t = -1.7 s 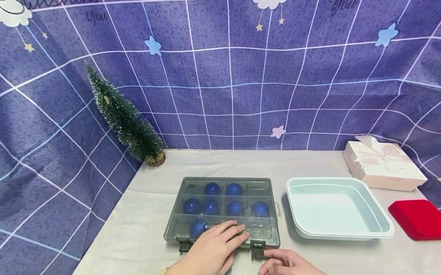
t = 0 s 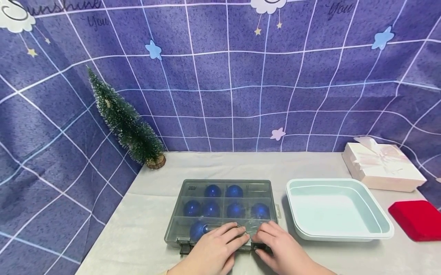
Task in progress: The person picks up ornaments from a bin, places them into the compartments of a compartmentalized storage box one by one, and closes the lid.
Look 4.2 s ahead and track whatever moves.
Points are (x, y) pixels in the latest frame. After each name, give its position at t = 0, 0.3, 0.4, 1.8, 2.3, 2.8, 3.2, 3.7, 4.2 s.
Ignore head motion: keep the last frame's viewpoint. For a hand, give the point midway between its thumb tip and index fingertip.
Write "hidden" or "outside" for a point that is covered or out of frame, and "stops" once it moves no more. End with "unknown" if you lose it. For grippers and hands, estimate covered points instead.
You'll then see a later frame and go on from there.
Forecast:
left hand: (239, 245) (238, 245) (238, 246) (171, 242) stops
right hand: (249, 248) (249, 247) (249, 247) (244, 240) (202, 263) (197, 262) (192, 261) (188, 262) (178, 256)

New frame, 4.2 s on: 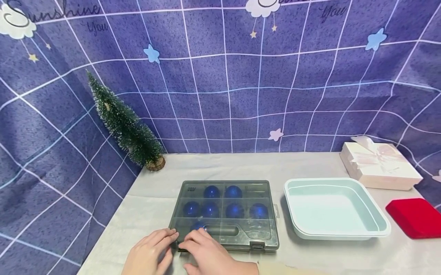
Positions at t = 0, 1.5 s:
right hand: (177, 256) (180, 241)

